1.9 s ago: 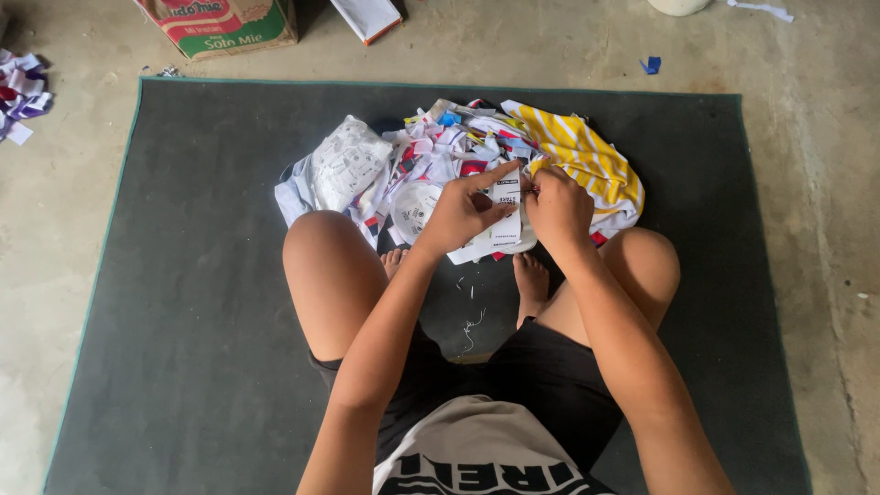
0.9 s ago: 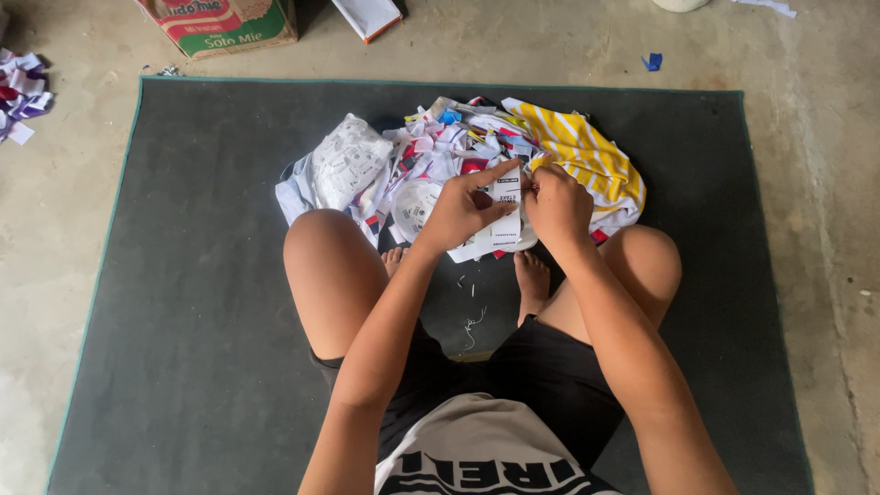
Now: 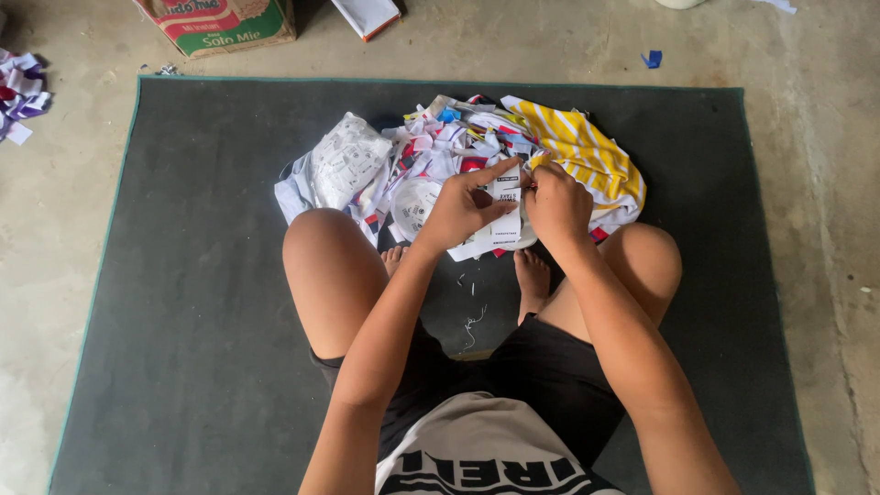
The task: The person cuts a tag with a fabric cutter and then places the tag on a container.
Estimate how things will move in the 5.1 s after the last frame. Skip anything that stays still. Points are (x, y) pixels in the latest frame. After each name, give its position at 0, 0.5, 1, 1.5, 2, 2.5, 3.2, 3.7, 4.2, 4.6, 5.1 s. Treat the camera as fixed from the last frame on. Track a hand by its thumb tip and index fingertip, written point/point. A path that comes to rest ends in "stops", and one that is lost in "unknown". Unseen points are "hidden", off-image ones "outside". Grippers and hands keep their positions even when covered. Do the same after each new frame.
small black thread snips: (525, 188) (526, 188) (526, 188) (526, 189) (537, 177) (576, 159) (602, 161) (598, 158) (597, 156) (586, 154) (587, 162)
long white printed label ribbon: (470, 247) (471, 247) (471, 248) (471, 248) (471, 246) (482, 238) (515, 221) (503, 205) (502, 193) stops
white printed tag: (506, 208) (507, 207) (507, 208) (508, 211) (504, 206) (496, 210) (441, 206) (418, 204) (418, 192) stops
left hand: (511, 207)/(516, 165) (511, 207)/(516, 166) (512, 207)/(518, 164) (515, 209)/(522, 163) (507, 204)/(511, 160) (503, 201)/(500, 144) (410, 205)/(406, 204) (422, 204)/(415, 201) (410, 202)/(403, 190) (448, 213)/(432, 208) (443, 206)/(432, 208)
right hand: (529, 190)/(534, 189) (529, 190)/(534, 189) (527, 186)/(534, 190) (530, 188)/(532, 190) (527, 179)/(538, 182) (534, 163)/(534, 167) (557, 154)/(558, 160) (550, 154)/(549, 158) (546, 151)/(543, 156) (538, 149)/(535, 151) (541, 155)/(538, 158)

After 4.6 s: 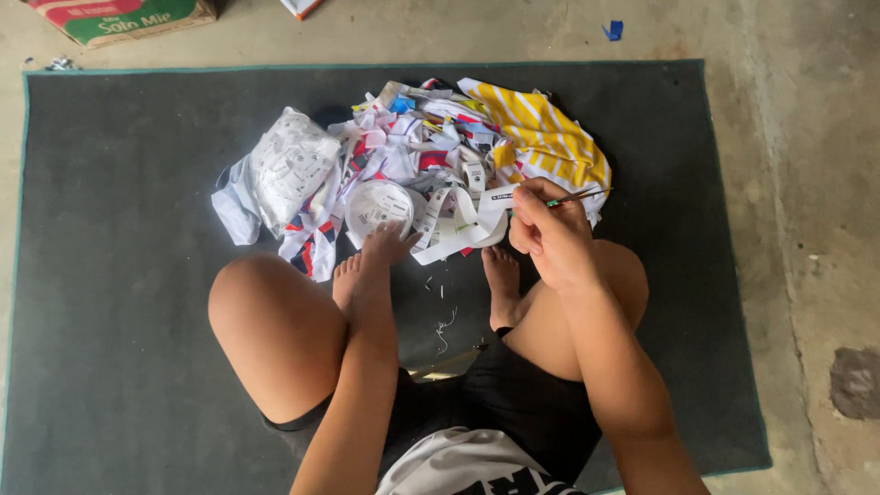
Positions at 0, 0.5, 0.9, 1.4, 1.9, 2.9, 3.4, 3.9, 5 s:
small black thread snips: (573, 198) (576, 210) (591, 184) (571, 200) (553, 214) (535, 208) (532, 212) stops
long white printed label ribbon: (472, 232) (477, 241) (498, 249) (464, 291) (449, 307) (445, 328) (455, 317) stops
white printed tag: hidden hidden hidden (493, 221) (486, 248) (511, 260) stops
left hand: (420, 232)/(402, 224) (413, 224)/(401, 224) (478, 147)/(478, 124) (500, 203)/(495, 164) (482, 230)/(480, 184) (512, 261)/(519, 208) (514, 257)/(520, 205) stops
right hand: (520, 192)/(516, 194) (524, 201)/(521, 205) (543, 174)/(539, 180) (506, 252)/(512, 258) (523, 207)/(534, 219) (530, 189)/(547, 210) (529, 193)/(546, 210) (526, 201)/(535, 215) (525, 199)/(537, 214)

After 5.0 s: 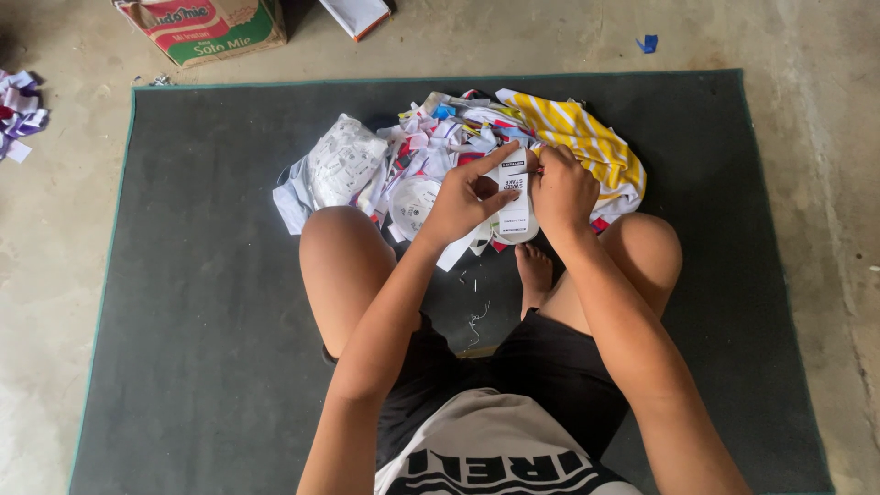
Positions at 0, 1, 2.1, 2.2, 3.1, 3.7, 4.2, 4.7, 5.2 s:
small black thread snips: (533, 172) (533, 174) (568, 149) (583, 145) (600, 148) (598, 148) (572, 151) (533, 157) (537, 164)
long white printed label ribbon: (458, 250) (458, 250) (461, 237) (478, 214) (489, 183) (497, 182) (485, 203) (457, 204) (457, 215)
white printed tag: (513, 194) (516, 197) (502, 198) (480, 180) (414, 192) (408, 189) (408, 189) hidden hidden
left hand: (514, 195)/(517, 145) (514, 198)/(519, 148) (505, 190)/(510, 136) (486, 174)/(481, 125) (415, 198)/(409, 194) (394, 194)/(377, 187) (519, 133)/(509, 108) (476, 149)/(470, 108) (487, 167)/(486, 113)
right hand: (530, 159)/(541, 171) (537, 167)/(541, 171) (523, 153)/(535, 170) (538, 147)/(547, 162) (547, 142)/(551, 153) (550, 144)/(550, 149) (526, 154)/(532, 167) (508, 173)/(510, 170) (514, 163)/(520, 173)

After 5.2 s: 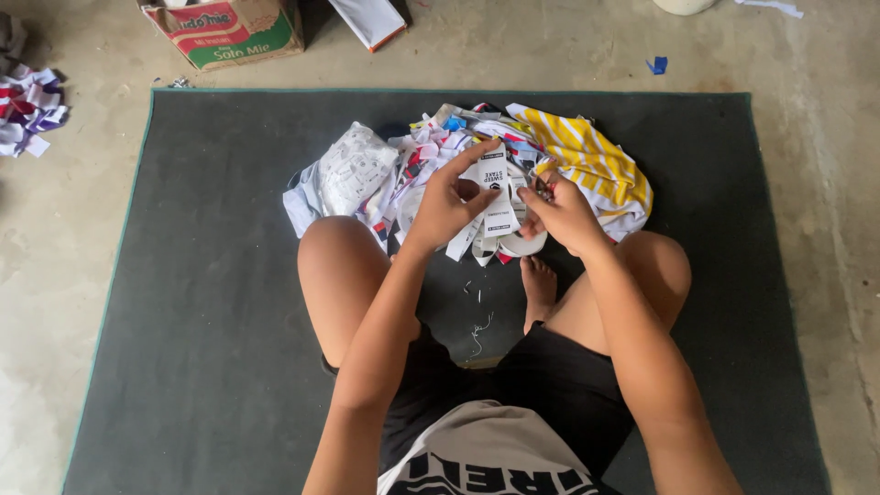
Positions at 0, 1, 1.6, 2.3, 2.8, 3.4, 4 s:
long white printed label ribbon: (463, 239) (481, 247) stops
white printed tag: (495, 190) (516, 208) stops
left hand: (495, 194)/(497, 142) (515, 213)/(526, 161) stops
right hand: (522, 188)/(527, 198) (533, 179)/(544, 188) stops

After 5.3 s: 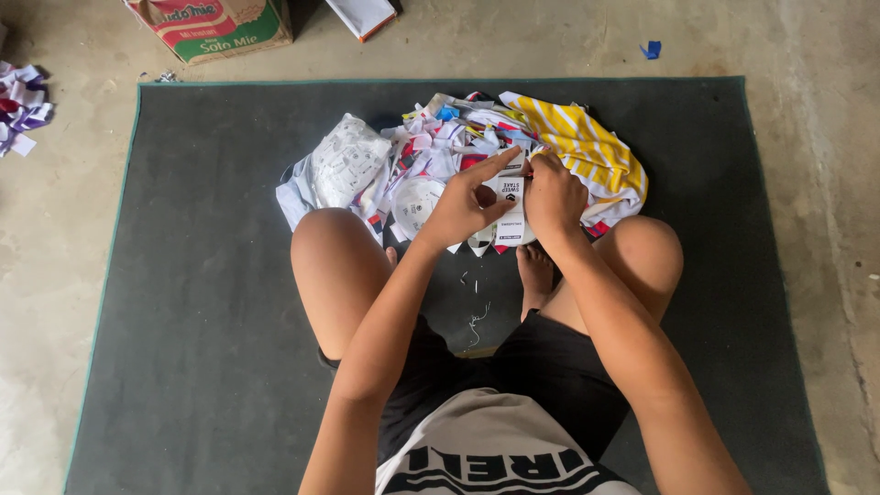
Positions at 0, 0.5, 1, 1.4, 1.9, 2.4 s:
small black thread snips: (527, 175) (537, 163) (579, 150) (599, 151) (586, 156) (576, 169)
long white printed label ribbon: (476, 239) (459, 242) (464, 230) (501, 204) (497, 201) (483, 200)
white printed tag: (510, 199) (505, 198) (496, 198) (439, 178) (417, 210) (420, 207)
left hand: (509, 205)/(520, 152) (504, 201)/(512, 145) (494, 191)/(501, 142) (439, 193)/(434, 171) (411, 211)/(406, 212) (419, 208)/(414, 208)
right hand: (525, 166)/(531, 177) (528, 153)/(543, 169) (533, 150)/(537, 160) (553, 145)/(557, 159) (542, 150)/(544, 162) (533, 164)/(533, 170)

